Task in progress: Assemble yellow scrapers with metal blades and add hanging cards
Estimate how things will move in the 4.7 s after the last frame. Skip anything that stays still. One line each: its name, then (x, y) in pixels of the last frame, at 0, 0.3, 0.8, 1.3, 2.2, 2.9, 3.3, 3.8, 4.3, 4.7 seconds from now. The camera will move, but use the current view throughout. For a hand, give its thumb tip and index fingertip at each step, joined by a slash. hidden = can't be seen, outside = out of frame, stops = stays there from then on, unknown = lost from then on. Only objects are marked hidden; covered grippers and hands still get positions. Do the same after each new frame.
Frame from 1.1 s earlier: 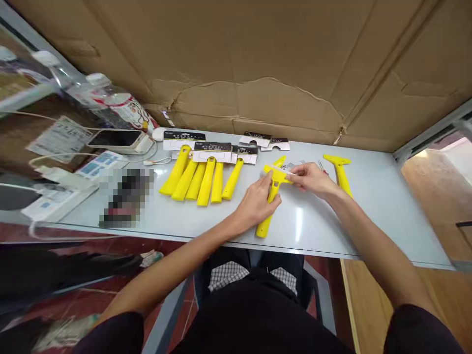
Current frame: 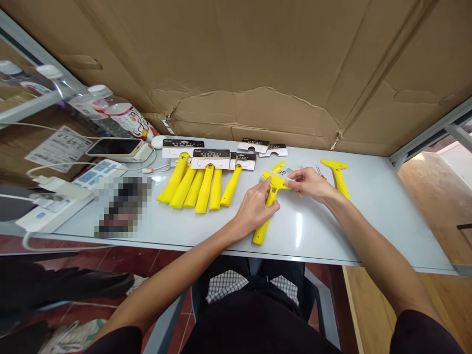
left hand: (273, 201)/(275, 187) (272, 200)/(274, 189) (272, 200)/(275, 188) (272, 200)/(276, 190) (276, 198)/(271, 179) (275, 191)/(262, 180) (276, 192)/(260, 171) (278, 196)/(265, 170) (277, 192)/(265, 170) (280, 197)/(268, 170)
right hand: (280, 185)/(285, 187) (280, 183)/(283, 185) (282, 183)/(281, 182) (281, 186)/(280, 185) (282, 187)/(280, 184) (281, 170)/(280, 176) (282, 179)/(280, 178) (282, 181)/(282, 180) (279, 180)/(279, 178) (278, 181)/(280, 178)

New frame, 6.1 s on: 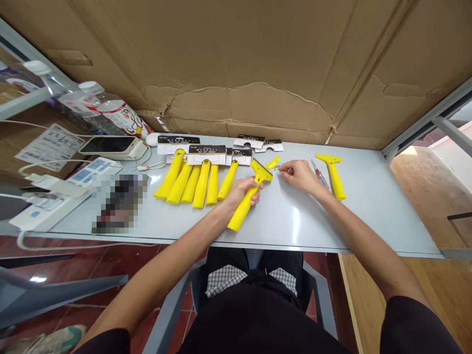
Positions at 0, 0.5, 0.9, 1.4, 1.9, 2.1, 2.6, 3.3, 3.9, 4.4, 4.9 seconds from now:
small clear-handled screwdriver: (321, 176) (321, 176) (321, 176) (321, 176) (321, 176) (321, 176) (321, 176) (317, 169) (311, 169) (297, 177) (296, 174)
small screw: hidden hidden hidden hidden (279, 164) (272, 174) stops
left hand: (261, 183)/(261, 182) (259, 186)/(258, 183) (260, 186)/(259, 185) (259, 186)/(256, 186) (259, 189)/(258, 188) (260, 190)/(259, 188) (260, 191)/(259, 188) (256, 188)/(253, 187) stops

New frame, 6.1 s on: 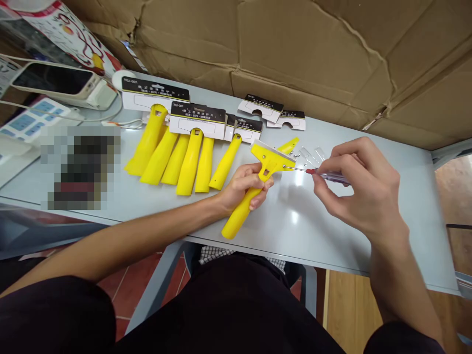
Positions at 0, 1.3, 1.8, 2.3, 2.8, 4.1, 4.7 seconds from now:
right hand: (320, 173)/(315, 176) (319, 178)/(313, 180) (319, 181)/(318, 179) (323, 180)/(325, 179) (321, 180)/(324, 178) (321, 179)/(329, 182) (320, 178)/(326, 179)

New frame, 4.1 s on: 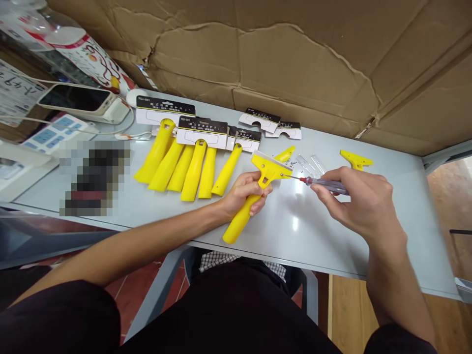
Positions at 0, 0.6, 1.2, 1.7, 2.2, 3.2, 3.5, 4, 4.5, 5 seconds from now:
small clear-handled screwdriver: (319, 184) (318, 183) (314, 176) (313, 177) (314, 176) (307, 175) (307, 177) (307, 176) (310, 175) (312, 176)
left hand: (265, 192)/(263, 189) (266, 192)/(263, 188) (266, 187)/(264, 184) (265, 188)/(264, 179) (267, 188)/(264, 182) stops
right hand: (315, 184)/(322, 186) (313, 183)/(319, 184) (311, 179)/(316, 179) (315, 184)/(314, 178) (314, 179)/(316, 176) (328, 180)/(305, 183) (322, 182)/(303, 183) (309, 176)/(302, 178) (313, 180)/(309, 172) (317, 182)/(313, 174)

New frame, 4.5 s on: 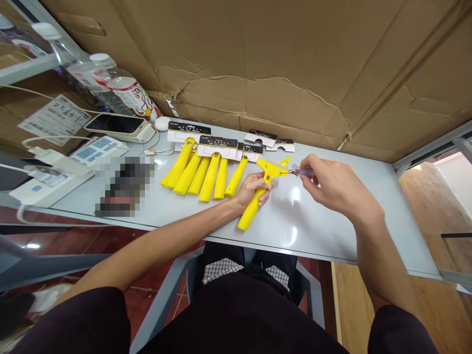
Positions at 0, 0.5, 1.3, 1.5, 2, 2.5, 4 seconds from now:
right hand: (305, 175)/(302, 171) (308, 177)/(304, 172) (302, 175)/(305, 172) (301, 174)/(308, 173) (300, 172)/(314, 178) (308, 168)/(321, 188) (301, 173)/(307, 177)

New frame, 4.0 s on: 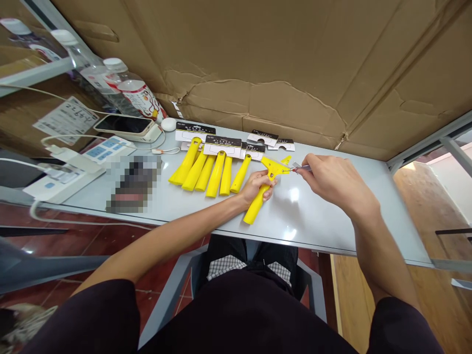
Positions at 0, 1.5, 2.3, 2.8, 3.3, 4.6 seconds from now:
metal scraper blade: (277, 161) (277, 162) (278, 163) (277, 163) (277, 162) (277, 152)
small clear-handled screwdriver: (303, 168) (303, 169) (306, 173) (305, 171) (305, 171) (314, 167)
left hand: (274, 184)/(273, 181) (273, 184)/(272, 180) (274, 185)/(273, 181) (274, 185)/(273, 181) (275, 185)/(273, 181) (280, 173)/(271, 159)
right hand: (303, 168)/(308, 172) (303, 171)/(311, 171) (306, 174)/(309, 171) (302, 169)/(312, 173) (303, 171)/(307, 168) (320, 169)/(316, 166)

